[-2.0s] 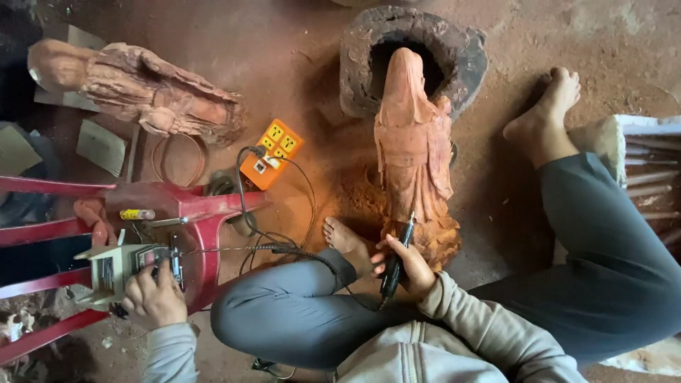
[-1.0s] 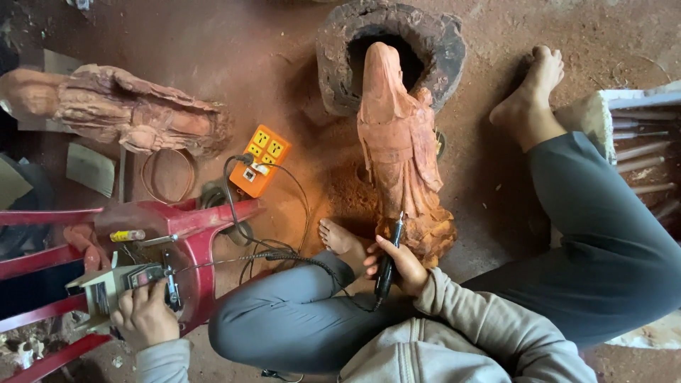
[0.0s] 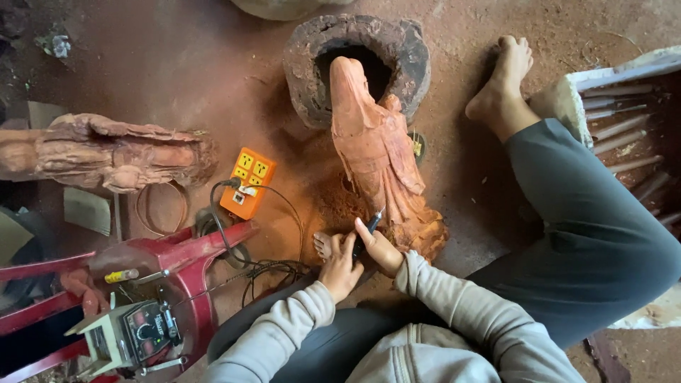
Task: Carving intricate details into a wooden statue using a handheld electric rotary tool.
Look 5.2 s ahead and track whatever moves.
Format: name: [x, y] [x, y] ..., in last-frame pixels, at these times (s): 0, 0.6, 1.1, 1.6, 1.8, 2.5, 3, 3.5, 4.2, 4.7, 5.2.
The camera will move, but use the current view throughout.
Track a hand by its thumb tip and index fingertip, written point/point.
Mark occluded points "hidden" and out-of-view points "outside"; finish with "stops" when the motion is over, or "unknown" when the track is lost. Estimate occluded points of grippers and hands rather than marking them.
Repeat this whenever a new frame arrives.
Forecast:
black handheld rotary tool: [360, 243] [352, 226] [352, 233] [354, 237] [366, 253] [387, 255] [386, 256] [398, 257] [409, 253] [431, 224] [432, 224]
left hand: [357, 265]/[354, 234] [361, 235]/[356, 214] [358, 244]/[357, 221] [361, 248]/[358, 226] [369, 269]/[363, 245] [390, 270]/[385, 245] [389, 270]/[383, 244] [397, 270]/[392, 246] [423, 278]/[404, 249] [444, 239]/[420, 217] [446, 235]/[421, 214]
right hand: [351, 221]/[350, 244] [359, 203]/[348, 220] [361, 214]/[349, 231] [362, 221]/[354, 237] [365, 239]/[365, 252] [394, 237]/[384, 255] [391, 236]/[380, 251] [395, 241]/[402, 239] [398, 237]/[414, 234] [407, 204]/[427, 209] [410, 202]/[429, 207]

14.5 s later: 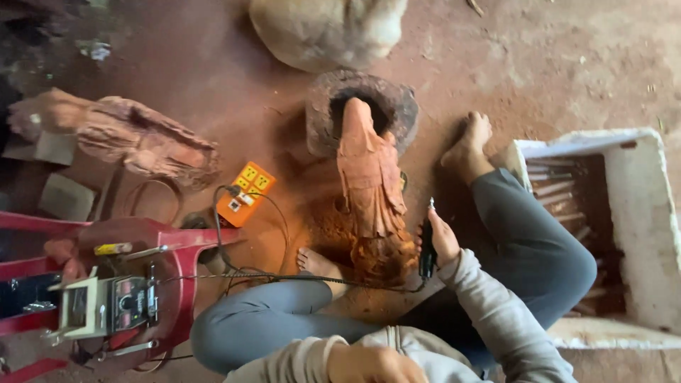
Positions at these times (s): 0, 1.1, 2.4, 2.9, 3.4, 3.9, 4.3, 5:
black handheld rotary tool: [428, 245] [403, 248] [403, 252] [411, 250] [411, 249] [407, 247] stops
left hand: outside [415, 255]/[393, 233] [411, 258]/[391, 238] [423, 257]/[397, 236] [423, 255]/[396, 236] [418, 254]/[394, 232] [419, 254]/[395, 232] [422, 256]/[399, 230]
right hand: [434, 209]/[424, 224] [387, 230]/[400, 232] [389, 230]/[401, 233] [396, 228]/[405, 231] [395, 228]/[405, 232] [393, 225]/[403, 230] [393, 223]/[403, 230] [393, 221]/[405, 224]

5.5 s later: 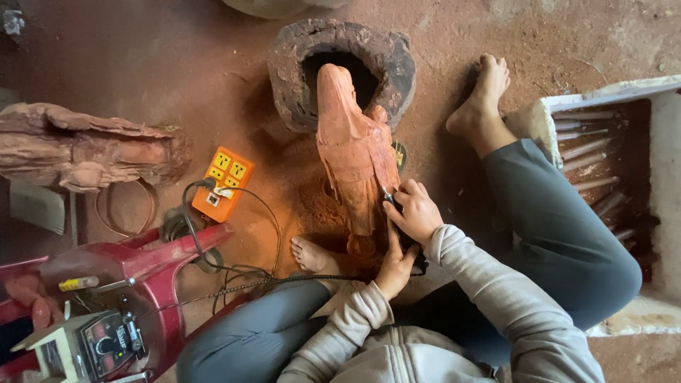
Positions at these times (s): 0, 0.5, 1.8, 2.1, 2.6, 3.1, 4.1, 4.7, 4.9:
black handheld rotary tool: [402, 228] [394, 214] [382, 195] [382, 194] [380, 190] [379, 190] [377, 187] [375, 186] [372, 188]
left hand: [418, 248]/[392, 219] [404, 225]/[382, 194] [393, 210]/[371, 179] [392, 209]/[371, 179] [393, 206]/[371, 175] [388, 204]/[369, 175] [388, 198]/[366, 167] [385, 199]/[363, 168] [382, 200]/[359, 171]
right hand: [385, 207]/[398, 206] [379, 189]/[395, 194] [369, 169]/[384, 175] [370, 168]/[385, 175] [369, 164]/[383, 173] [365, 164]/[381, 170] [367, 157]/[379, 166] [362, 158]/[377, 165] [357, 160]/[372, 164]

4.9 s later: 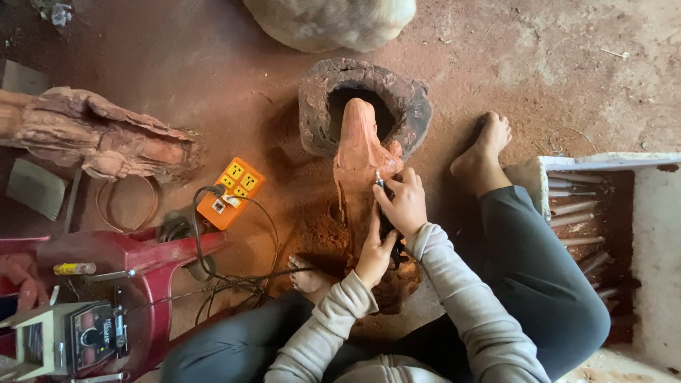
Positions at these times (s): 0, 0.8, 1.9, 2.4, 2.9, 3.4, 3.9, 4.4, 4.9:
black handheld rotary tool: [385, 216] [382, 209] [367, 206] [357, 207] [370, 208] [363, 208] [360, 210] [355, 208] [354, 209]
left hand: [394, 228]/[375, 199] [392, 216]/[384, 189] [369, 216]/[371, 190] [357, 218]/[359, 191] [373, 222]/[371, 195] [367, 220]/[364, 195] [363, 223]/[359, 197] [358, 219]/[358, 196] [356, 220]/[355, 196]
right hand: [374, 188]/[387, 194] [389, 179]/[385, 195] [377, 180]/[380, 199] [368, 182]/[372, 200] [378, 182]/[377, 193] [373, 184]/[372, 194] [367, 185]/[365, 194] stops

